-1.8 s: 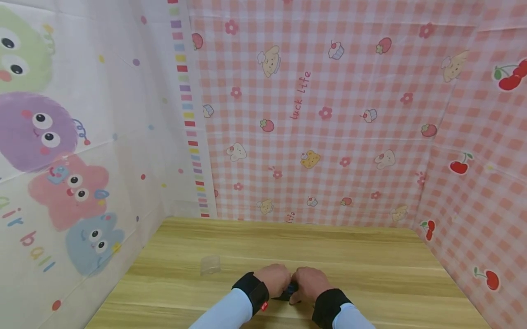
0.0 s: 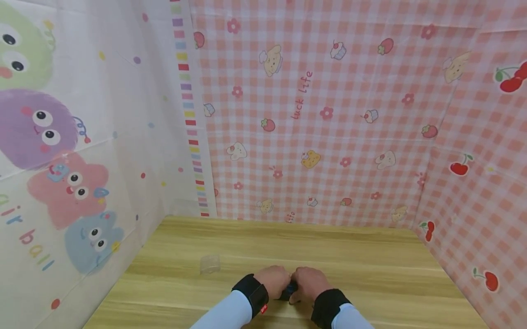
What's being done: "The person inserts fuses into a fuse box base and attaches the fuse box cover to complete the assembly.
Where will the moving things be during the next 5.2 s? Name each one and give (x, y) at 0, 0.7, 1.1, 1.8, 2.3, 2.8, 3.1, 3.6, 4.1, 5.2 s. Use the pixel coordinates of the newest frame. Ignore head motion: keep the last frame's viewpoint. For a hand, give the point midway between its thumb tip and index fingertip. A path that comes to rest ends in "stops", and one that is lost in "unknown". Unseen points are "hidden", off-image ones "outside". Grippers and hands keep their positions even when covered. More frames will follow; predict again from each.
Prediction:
left hand: (279, 284) (280, 285) (279, 285) (278, 286) (277, 285) (265, 271) (257, 267) (244, 261) (228, 255) (214, 260)
right hand: (289, 287) (289, 287) (289, 288) (289, 287) (286, 287) (291, 277) (297, 277) (301, 279) stops

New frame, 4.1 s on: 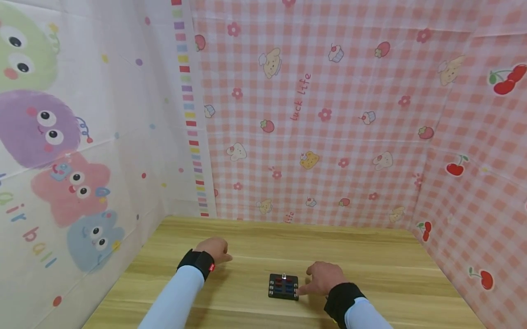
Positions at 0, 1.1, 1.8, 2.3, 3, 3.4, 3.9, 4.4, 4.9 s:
clear plastic fuse box cover: (210, 263) (210, 263) (213, 263) (214, 263) (224, 264) (232, 262) (241, 262) (249, 261) (256, 262)
left hand: (228, 255) (214, 259) (209, 259) (209, 259) (219, 259) (227, 257) (237, 255) (245, 254) (252, 254)

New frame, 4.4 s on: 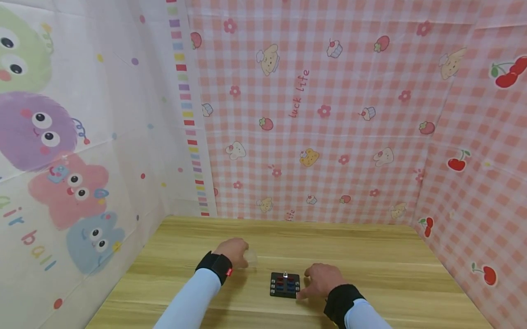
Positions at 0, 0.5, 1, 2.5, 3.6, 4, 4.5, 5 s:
clear plastic fuse box cover: (249, 260) (257, 261) (264, 261) (280, 265) (286, 273) (286, 278) (288, 283) (288, 286)
left hand: (246, 253) (253, 253) (261, 254) (276, 259) (282, 269) (281, 272) (280, 278) (281, 282)

